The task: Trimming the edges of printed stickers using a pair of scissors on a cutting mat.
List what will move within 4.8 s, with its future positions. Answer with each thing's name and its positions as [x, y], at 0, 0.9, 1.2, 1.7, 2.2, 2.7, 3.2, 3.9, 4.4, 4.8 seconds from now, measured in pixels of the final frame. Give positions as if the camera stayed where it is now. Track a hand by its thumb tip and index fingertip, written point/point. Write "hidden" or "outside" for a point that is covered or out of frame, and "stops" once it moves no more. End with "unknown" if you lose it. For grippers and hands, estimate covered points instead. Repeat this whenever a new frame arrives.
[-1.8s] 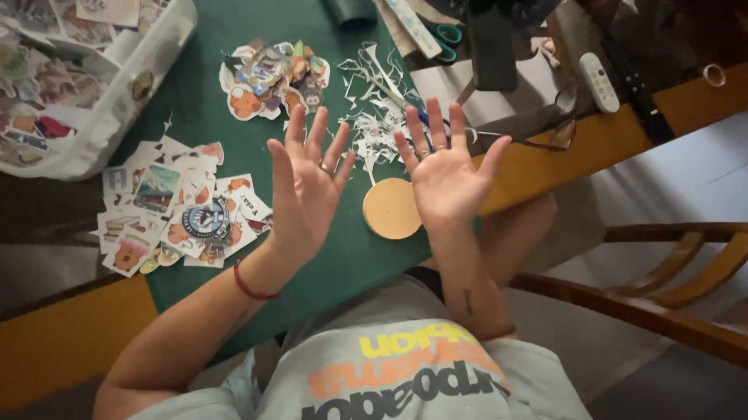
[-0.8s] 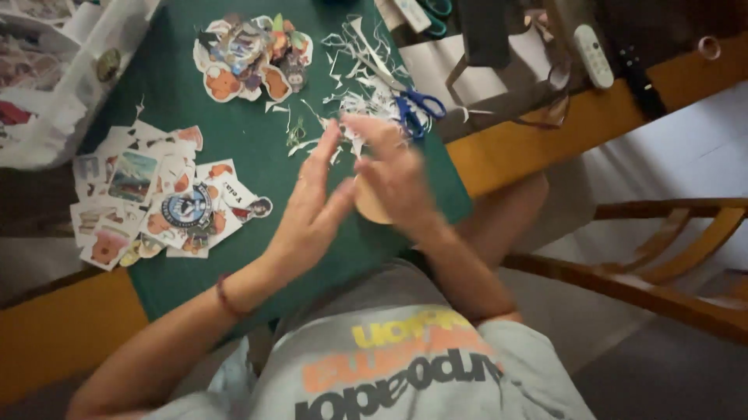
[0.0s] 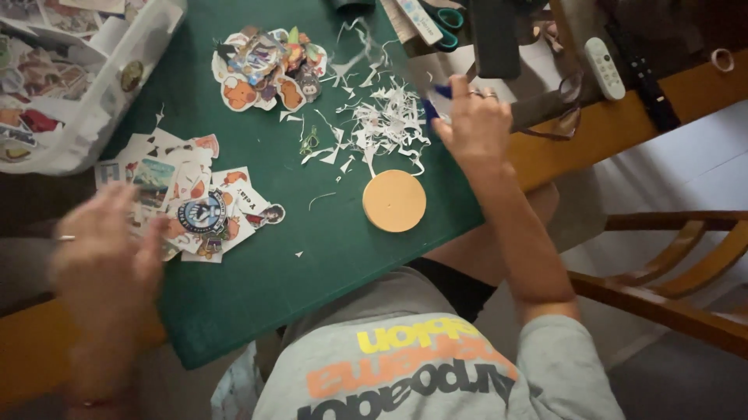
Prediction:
blue-handled scissors: [437, 99] [478, 108] [476, 113] [441, 165] [454, 86] outside [350, 103] [330, 126] stops
round tan disc: [394, 201] [394, 201] [394, 201] [394, 201] [404, 139] outside [364, 7] stops
left hand: [164, 217]/[133, 191] [106, 205]/[86, 177] [104, 204]/[91, 173] [101, 208]/[86, 187] [152, 209]/[145, 183] [189, 202]/[184, 181] [122, 170]/[120, 153] [172, 203]/[133, 192] [171, 200]/[147, 186] [169, 199]/[138, 174]
right hand: [435, 121]/[453, 89] [446, 127]/[470, 118] [443, 136]/[471, 124] [426, 180]/[443, 160] [431, 112]/[448, 90] outside [344, 142]/[344, 118] [322, 155]/[329, 134] [320, 162]/[327, 138] [320, 162]/[326, 139]

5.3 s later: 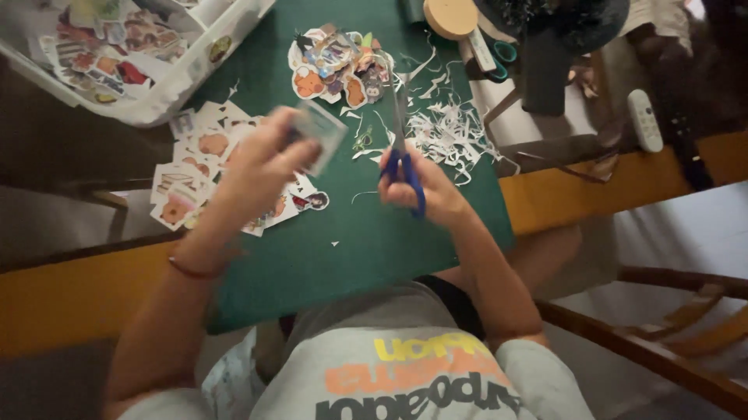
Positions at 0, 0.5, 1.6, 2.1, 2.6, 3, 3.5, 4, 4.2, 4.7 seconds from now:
blue-handled scissors: [400, 147] [380, 183] [395, 189] [417, 179] [403, 174] [380, 160] [385, 158] [391, 160] [401, 159] [396, 163]
rectangular teal landscape sticker: [317, 135] [338, 159] [355, 172] [327, 118] [347, 89] [351, 112] [354, 115] [353, 115] [341, 103] [301, 44]
left hand: [314, 145]/[314, 136] [343, 154]/[342, 166] [355, 169]/[362, 174] [319, 124]/[324, 118] [343, 101]/[344, 91] [345, 120]/[344, 105] [352, 125]/[349, 106] [351, 125]/[351, 106] [335, 114]/[336, 95] [283, 37]/[259, 7]
right hand: [380, 191]/[379, 163] [369, 223]/[370, 209] [385, 218]/[388, 218] [404, 209]/[403, 203] [391, 204]/[390, 198] [363, 190]/[365, 184] [369, 189]/[368, 185] [374, 185]/[378, 191] [383, 180]/[384, 184] [380, 186]/[382, 190]

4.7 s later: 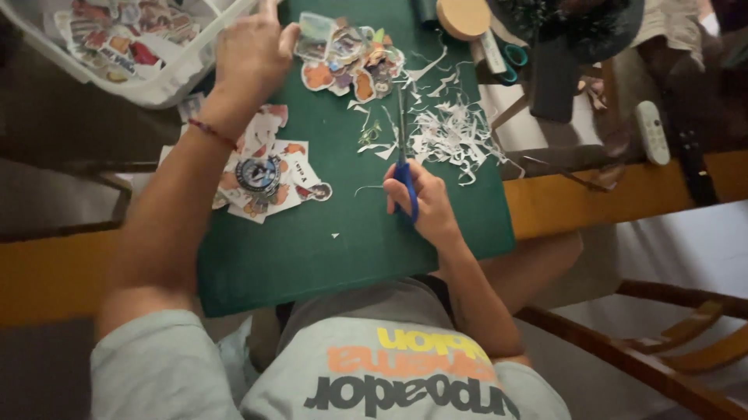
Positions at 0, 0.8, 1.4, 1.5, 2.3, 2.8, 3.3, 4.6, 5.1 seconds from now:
blue-handled scissors: [402, 159] [394, 163] [393, 163] [393, 162] [387, 171] stops
small square blue-and-white sticker: [191, 107] [198, 114] [208, 130] [214, 132] [363, 128] [369, 134] [374, 140] [362, 131] [369, 138]
left hand: [296, 29]/outside [221, 139]/[201, 132] [218, 138]/[199, 120] [217, 133]/[203, 120] [355, 129]/[363, 112] [363, 141]/[368, 115] [371, 147]/[370, 119] [355, 128]/[357, 115] [362, 136]/[367, 122]
right hand: [385, 181]/[386, 186] [377, 188]/[380, 189] [376, 188]/[380, 190] [376, 188]/[379, 190] [377, 207]/[374, 198] [378, 202]/[375, 195] [377, 203]/[373, 193] [372, 205]/[377, 203] [373, 206]/[376, 202]

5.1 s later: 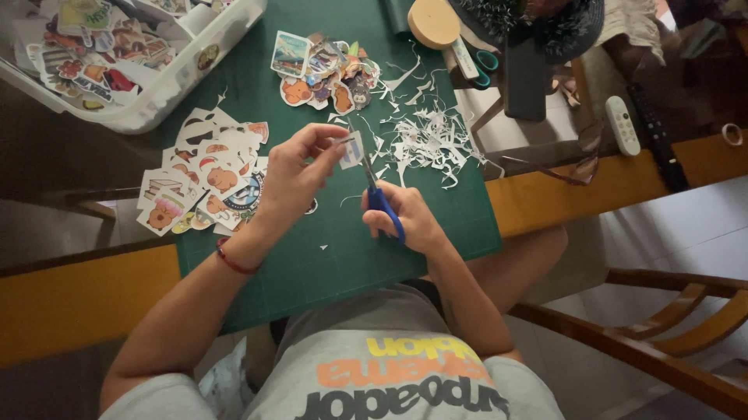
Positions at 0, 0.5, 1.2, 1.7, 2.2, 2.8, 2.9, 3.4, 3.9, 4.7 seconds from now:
blue-handled scissors: [373, 184] [374, 183] [401, 165] [409, 163] [372, 185] [366, 193] [365, 194] [365, 192] [366, 192] [371, 190]
small square blue-and-white sticker: [349, 150] [349, 148] [367, 191] [376, 176] [343, 156] [335, 154] [333, 154] [338, 155] [336, 154] [342, 160]
left hand: [343, 149]/[346, 135] [341, 147]/[346, 132] [365, 180]/[374, 140] [366, 177]/[368, 185] [333, 148]/[332, 154] [324, 144]/[326, 151] [324, 142]/[326, 149] [331, 144]/[332, 151] [328, 142]/[332, 149] [340, 156]/[340, 162]
right hand: [358, 216]/[361, 212] [358, 211]/[367, 214] [379, 187]/[381, 187] [387, 182]/[386, 187] [357, 217]/[362, 210] [353, 226]/[358, 221] [354, 227]/[359, 221] [354, 228]/[356, 218] [353, 226]/[361, 222] [356, 221]/[365, 218]

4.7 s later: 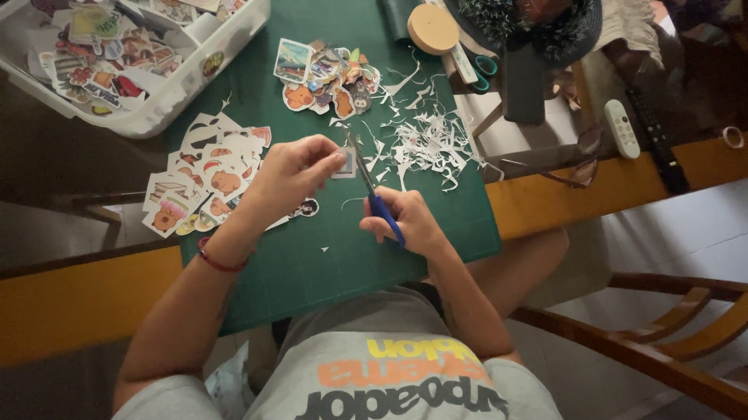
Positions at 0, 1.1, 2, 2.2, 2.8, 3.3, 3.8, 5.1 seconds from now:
blue-handled scissors: [372, 192] [367, 196] [383, 178] [407, 172] [446, 170] [441, 169] [439, 168] [462, 156]
small square blue-and-white sticker: [344, 163] [339, 170] [323, 102] stops
small green sticker: [359, 147] [359, 147] [359, 147] [359, 147] [359, 147] hidden hidden [424, 167]
left hand: [341, 160]/[341, 165] [340, 165]/[339, 167] [277, 82]/[278, 79] [299, 164]/[292, 133] [359, 169]/[354, 142] [361, 127]/[377, 117] [367, 125]/[365, 121] [400, 184]/[401, 182]
right hand: [357, 223]/[366, 220] [356, 227]/[364, 223] [368, 207]/[372, 203] [382, 198]/[377, 188] [425, 181]/[411, 176] [420, 179]/[407, 177] [418, 180]/[406, 177] [414, 163]/[434, 150]

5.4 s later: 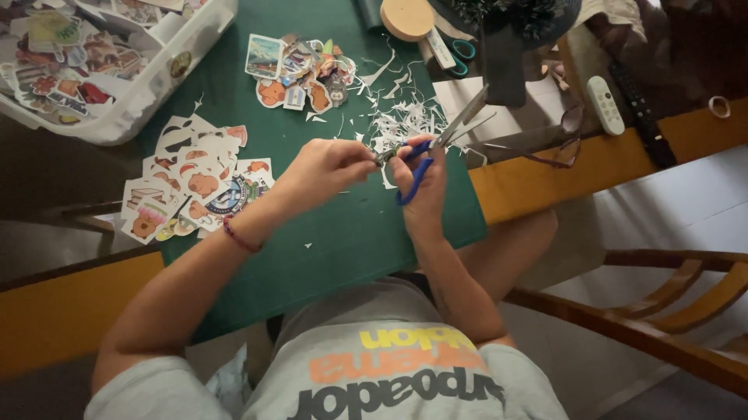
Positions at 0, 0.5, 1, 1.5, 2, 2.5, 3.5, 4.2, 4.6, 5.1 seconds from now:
small green sticker: [383, 156] [381, 155] [272, 66] hidden hidden hidden hidden hidden hidden hidden
pile of colorful trimmed stickers: [306, 75] [306, 75] [306, 75] [306, 75] [306, 75] [296, 76] stops
left hand: [374, 167]/[371, 169] [363, 153]/[362, 157] [264, 68]/[269, 84] [321, 149]/[316, 119] [360, 135]/[353, 91] [329, 98]/[308, 54] [378, 71]/[366, 82] [411, 150]/[399, 99] [385, 165]/[374, 114] [369, 181]/[345, 135]
right hand: [389, 156]/[408, 142] [384, 158]/[402, 143] [389, 161]/[401, 148] [395, 161]/[403, 150] [395, 160]/[405, 147] [397, 164]/[405, 153] [398, 163]/[403, 153] [395, 161]/[405, 145] [404, 166]/[411, 151] [401, 166]/[408, 150]

